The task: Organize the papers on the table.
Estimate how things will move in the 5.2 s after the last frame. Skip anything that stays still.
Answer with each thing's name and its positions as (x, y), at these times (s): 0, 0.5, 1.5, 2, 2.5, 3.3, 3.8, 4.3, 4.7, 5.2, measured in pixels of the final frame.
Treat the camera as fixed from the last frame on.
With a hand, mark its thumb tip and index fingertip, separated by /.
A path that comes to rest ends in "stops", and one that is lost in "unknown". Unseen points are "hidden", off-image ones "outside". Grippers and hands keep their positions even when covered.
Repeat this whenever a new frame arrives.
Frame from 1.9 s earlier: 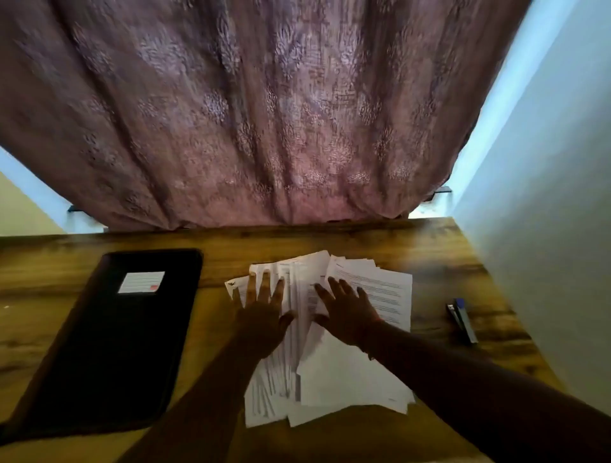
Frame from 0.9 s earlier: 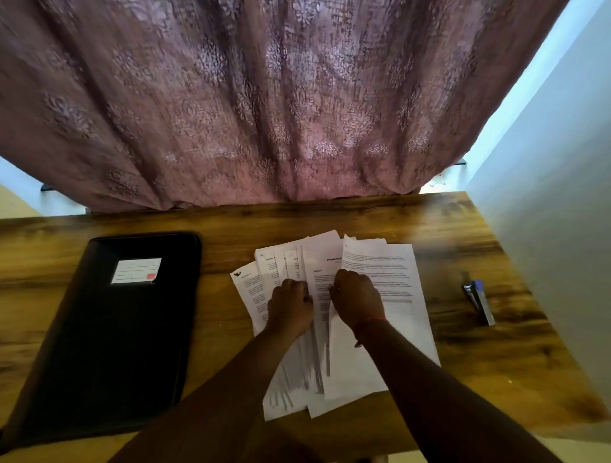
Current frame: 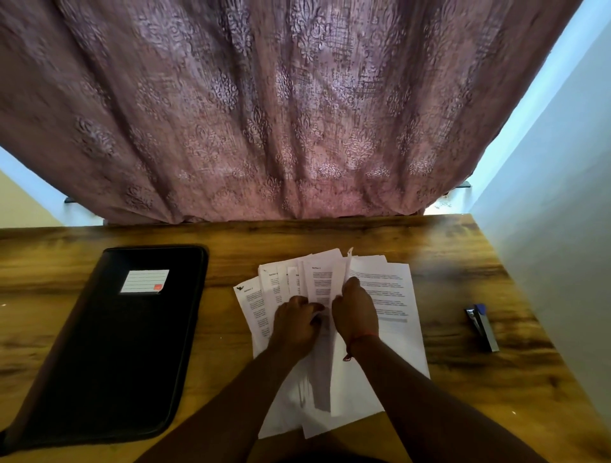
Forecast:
left hand: (321, 314)/(322, 307) (316, 310)/(315, 302) (315, 309)/(309, 297) (328, 309)/(324, 300) (313, 311)/(305, 294) (310, 309)/(307, 301) (324, 308)/(325, 302) (312, 302)/(310, 288) (313, 311)/(309, 295) (317, 303)/(313, 297)
right hand: (337, 296)/(341, 287) (325, 304)/(330, 289) (332, 303)/(333, 293) (328, 288)/(331, 292) (331, 307)/(336, 269) (332, 307)/(332, 288) (328, 292)/(335, 288) (334, 298)/(336, 287) (333, 306)/(344, 265) (331, 307)/(342, 265)

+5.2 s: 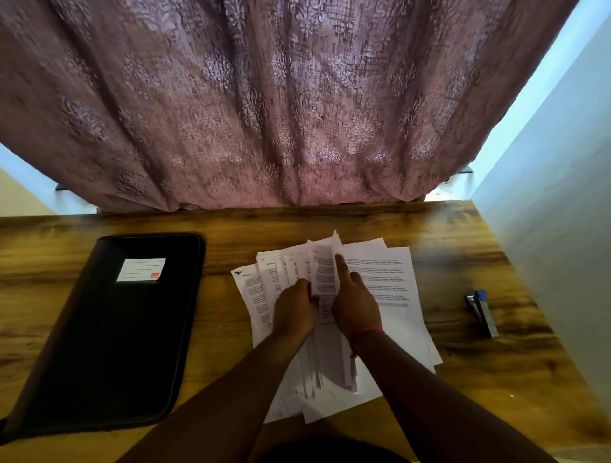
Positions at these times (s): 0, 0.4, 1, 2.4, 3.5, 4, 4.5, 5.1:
pile of printed white papers: (334, 325) (333, 325) (333, 326) (333, 326) (333, 330) (340, 340) (340, 376) (342, 341)
printed white sheet: hidden hidden hidden hidden (322, 318) (266, 281) (303, 269) (358, 320)
left hand: (316, 291)/(312, 285) (310, 282)/(308, 285) (320, 278)/(322, 284) (314, 283)/(304, 273) (308, 282)/(303, 274) (207, 238)/(209, 247) (251, 243)/(247, 246) (325, 288)/(326, 283)
right hand: (331, 294)/(342, 252) (334, 288)/(342, 256) (319, 268)/(324, 281) (337, 284)/(348, 262) (333, 287)/(347, 258) (302, 319)/(317, 280) (354, 248)/(358, 241) (320, 320)/(327, 290)

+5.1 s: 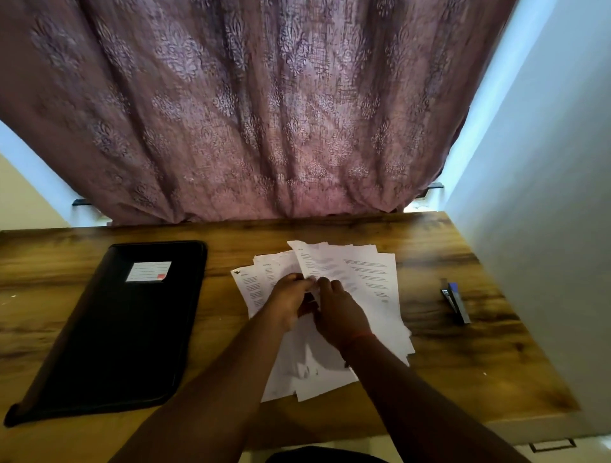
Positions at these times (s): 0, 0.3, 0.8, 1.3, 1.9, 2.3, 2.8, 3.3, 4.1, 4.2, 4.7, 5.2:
printed white sheet: (344, 305) (351, 303) (356, 290) (355, 285) (357, 288) hidden hidden hidden hidden hidden hidden hidden
printed white sheet: hidden hidden hidden hidden hidden hidden hidden hidden (253, 275) (245, 273) (301, 303) (312, 311)
left hand: (314, 277)/(315, 274) (297, 284)/(296, 287) (293, 290)/(289, 283) (303, 283)/(304, 284) (299, 287)/(305, 284) (297, 292)/(297, 287) (311, 293)/(309, 284) (314, 293)/(311, 287) (227, 262)/(224, 254) (220, 252)/(219, 244) (270, 282)/(250, 264) (304, 284)/(296, 283)
right hand: (310, 306)/(316, 280) (333, 298)/(326, 258) (302, 288)/(316, 283) (299, 288)/(315, 281) (301, 293)/(316, 281) (319, 280)/(329, 271) (315, 286)/(328, 273) (316, 283)/(327, 272) (306, 282)/(315, 280) (315, 285)/(317, 282) (352, 265)/(350, 257) (314, 298)/(314, 285)

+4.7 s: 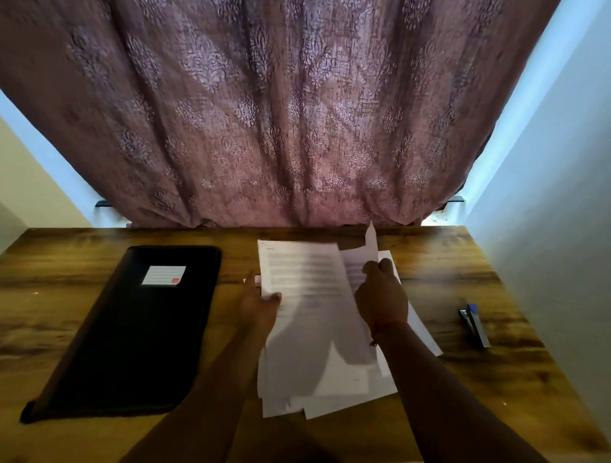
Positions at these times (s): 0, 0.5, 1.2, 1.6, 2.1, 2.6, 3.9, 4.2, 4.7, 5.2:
pile of printed white papers: (353, 339) (341, 336) (340, 331) (339, 331) (339, 331) (337, 328) (341, 328) stops
printed white sheet: (313, 317) (324, 326) hidden hidden hidden hidden hidden hidden hidden hidden
left hand: (282, 294)/(263, 274) (317, 298)/(308, 296) (312, 287)/(305, 288) (310, 284)/(302, 283) (299, 300)/(293, 293) (324, 290)/(323, 289) (293, 297)/(290, 297) (318, 308)/(309, 297) (334, 312)/(311, 285) (335, 309)/(307, 288)
right hand: (367, 281)/(365, 272) (326, 313)/(327, 299) (314, 307)/(326, 299) (321, 296)/(326, 299) (349, 298)/(348, 301) (324, 303)/(325, 303) (350, 304)/(352, 294) (355, 302)/(358, 295) (355, 305)/(357, 296) (350, 301)/(354, 297)

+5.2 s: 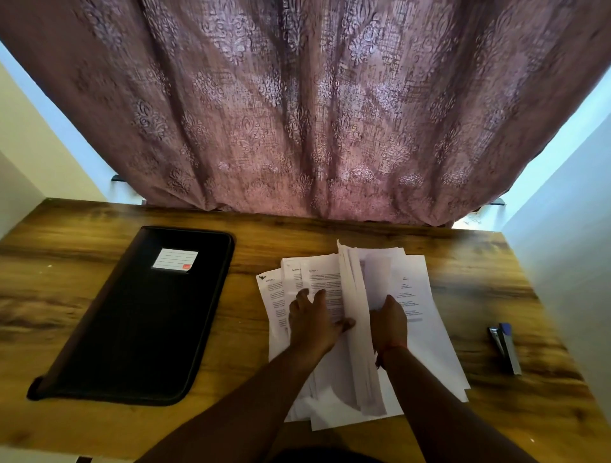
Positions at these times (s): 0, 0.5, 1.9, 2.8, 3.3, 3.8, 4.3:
left hand: (352, 315)/(323, 288) (351, 303)/(345, 277) (335, 307)/(309, 270) (339, 305)/(294, 283) (338, 307)/(291, 284) (335, 303)/(287, 285) (330, 302)/(285, 288)

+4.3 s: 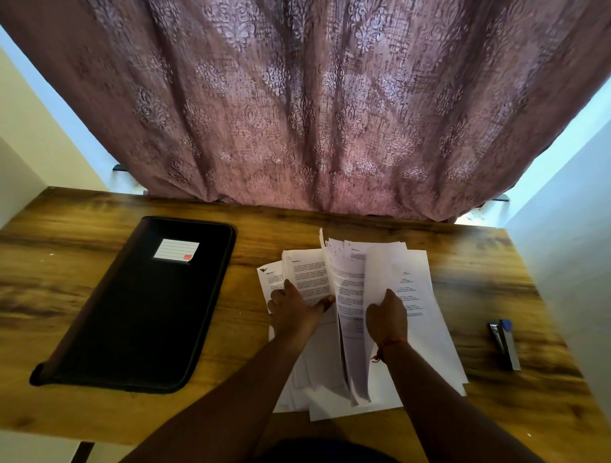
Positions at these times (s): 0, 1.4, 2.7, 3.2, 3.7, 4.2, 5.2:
left hand: (331, 295)/(286, 280) (342, 305)/(309, 283) (323, 298)/(295, 279) (315, 294)/(304, 281) (317, 290)/(314, 285) (306, 287)/(314, 290) (309, 275)/(310, 271)

